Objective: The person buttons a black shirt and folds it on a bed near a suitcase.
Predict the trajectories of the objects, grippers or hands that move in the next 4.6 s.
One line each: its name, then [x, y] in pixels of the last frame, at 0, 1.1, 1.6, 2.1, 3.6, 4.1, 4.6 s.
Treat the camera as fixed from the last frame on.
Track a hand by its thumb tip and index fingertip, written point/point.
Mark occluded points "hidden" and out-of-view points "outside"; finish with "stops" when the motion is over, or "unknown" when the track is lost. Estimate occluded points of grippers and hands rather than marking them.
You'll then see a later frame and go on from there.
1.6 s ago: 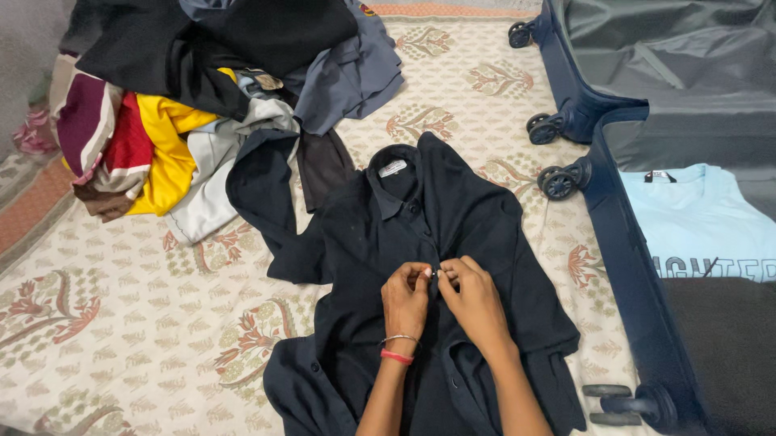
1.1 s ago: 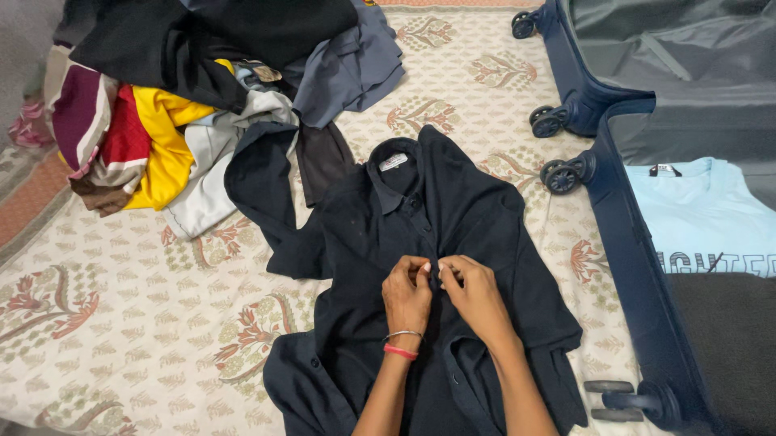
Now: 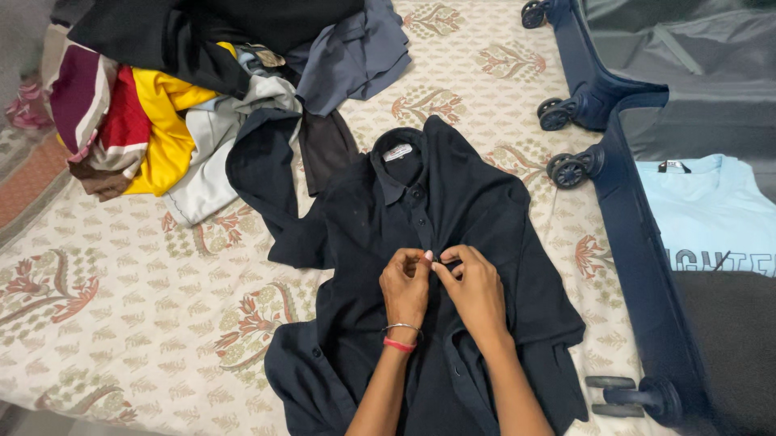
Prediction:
left hand: [428, 251]/[424, 256] [423, 254]/[413, 255] [429, 257]/[418, 247] [432, 258]/[419, 251] [426, 254]/[411, 246] [427, 253]/[416, 250] [426, 254]/[411, 256]

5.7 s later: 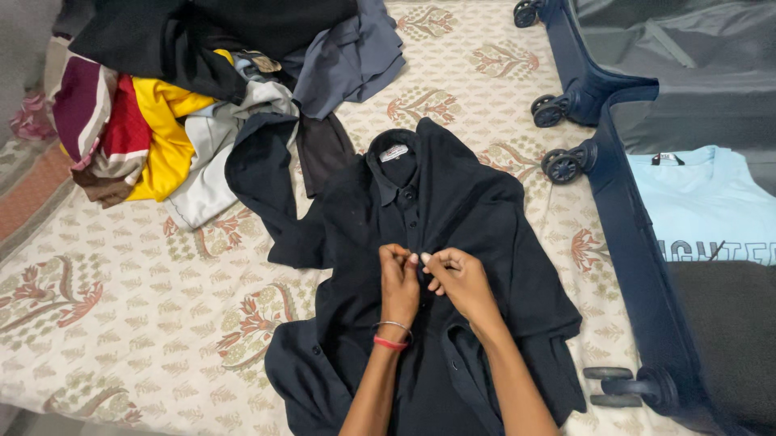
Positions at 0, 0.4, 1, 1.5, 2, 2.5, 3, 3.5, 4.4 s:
black button-up shirt: [422, 270] [422, 270] [429, 273] [431, 274] [430, 279] [429, 278] [430, 277] [429, 281] [432, 286]
left hand: [412, 255]/[405, 253] [413, 256]/[408, 255] [398, 261]/[406, 262] [430, 313]/[416, 298] [428, 308]/[423, 308] [426, 312]/[420, 306] [411, 306]/[414, 305] [424, 301]/[420, 301] [434, 305]/[429, 308]
right hand: [426, 258]/[425, 264] [436, 250]/[430, 266] [494, 241]/[484, 252] [450, 294]/[462, 274] [460, 290]/[461, 286] [458, 306]/[453, 298] [464, 300]/[462, 291] [452, 302]/[451, 300] [448, 310]/[452, 308]

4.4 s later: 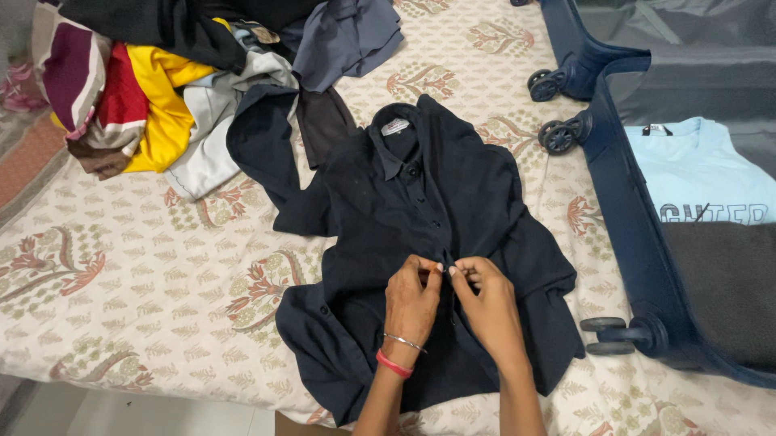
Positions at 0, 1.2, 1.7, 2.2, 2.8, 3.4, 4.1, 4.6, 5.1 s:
left hand: [437, 264]/[432, 269] [437, 266]/[437, 270] [442, 259]/[440, 268] [438, 259]/[435, 275] [432, 260]/[430, 273] [434, 326]/[427, 317] [433, 328]/[428, 322] [450, 324]/[442, 318] [452, 295]/[446, 296]
right hand: [451, 268]/[454, 267] [450, 274]/[452, 268] [442, 276]/[449, 274] [444, 274]/[448, 271] [452, 271]/[451, 268] [449, 322]/[481, 320] [482, 306]/[514, 319] [481, 308]/[486, 299] [476, 304]/[474, 299]

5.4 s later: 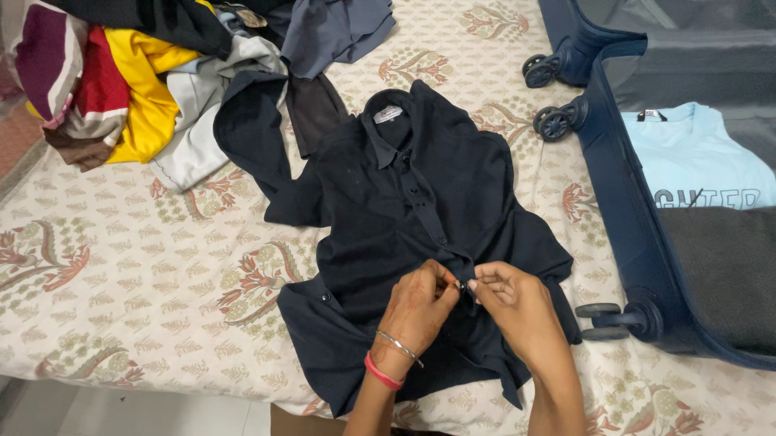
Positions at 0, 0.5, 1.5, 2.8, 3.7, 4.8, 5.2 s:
black button-up shirt: [436, 241] [437, 242] [436, 242] [437, 242] [439, 243] [433, 192] [419, 173]
left hand: [456, 285]/[448, 286] [454, 278]/[445, 278] [445, 273]/[446, 274] [457, 262]/[451, 275] [463, 268]/[455, 283] [382, 117]/[366, 101] [366, 196]/[320, 189]
right hand: [472, 285]/[470, 276] [468, 286]/[472, 271] [468, 275]/[481, 256] [472, 269]/[494, 259] [478, 260]/[487, 253] [493, 113]/[511, 101] [439, 244]/[474, 189]

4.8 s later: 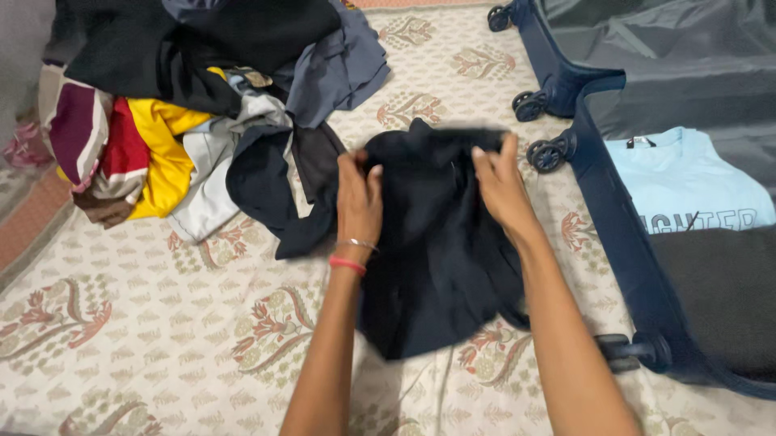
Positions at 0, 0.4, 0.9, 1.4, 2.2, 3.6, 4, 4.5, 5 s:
black button-up shirt: [430, 230] [417, 213] [431, 228] [457, 273] [455, 267] [450, 264] stops
left hand: [377, 166]/[361, 153] [366, 237]/[323, 233] [344, 287]/[320, 260] [428, 328]/[400, 308] [465, 313]/[461, 314] [420, 315]/[414, 296] [445, 299]/[438, 300] [442, 284]/[440, 284] [442, 283]/[442, 287]
right hand: [482, 154]/[499, 141] [439, 280]/[470, 226] [556, 289]/[559, 263] [502, 321]/[505, 308] [489, 308]/[491, 297] [461, 295]/[466, 286] [471, 288]/[474, 288] [470, 283]/[474, 287] [456, 289]/[457, 288]

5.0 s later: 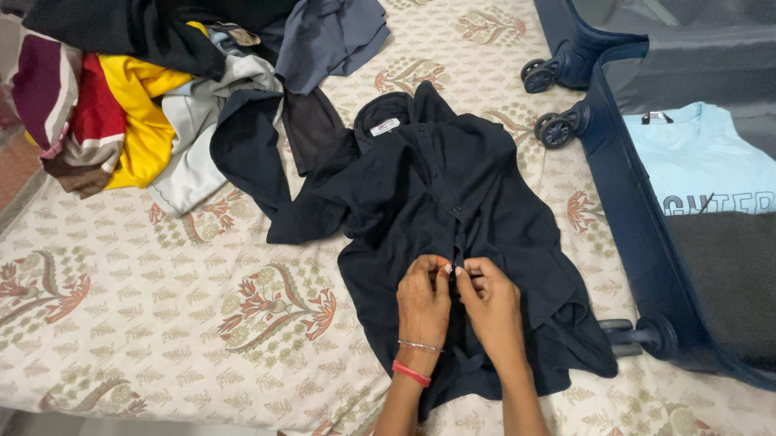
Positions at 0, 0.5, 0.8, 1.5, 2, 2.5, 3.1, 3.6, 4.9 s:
left hand: [445, 265]/[444, 269] [443, 265]/[443, 265] [441, 263]/[442, 262] [439, 260]/[438, 266] [425, 259]/[429, 256] [434, 305]/[432, 304] [458, 316]/[454, 312] [463, 318]/[460, 317] [434, 322]/[449, 314]
right hand: [459, 271]/[460, 270] [464, 273]/[460, 266] [454, 274]/[455, 268] [450, 272]/[452, 266] [476, 267]/[469, 265] [449, 324]/[466, 309] [490, 315]/[486, 310] [511, 313]/[500, 297] [479, 307]/[483, 291]

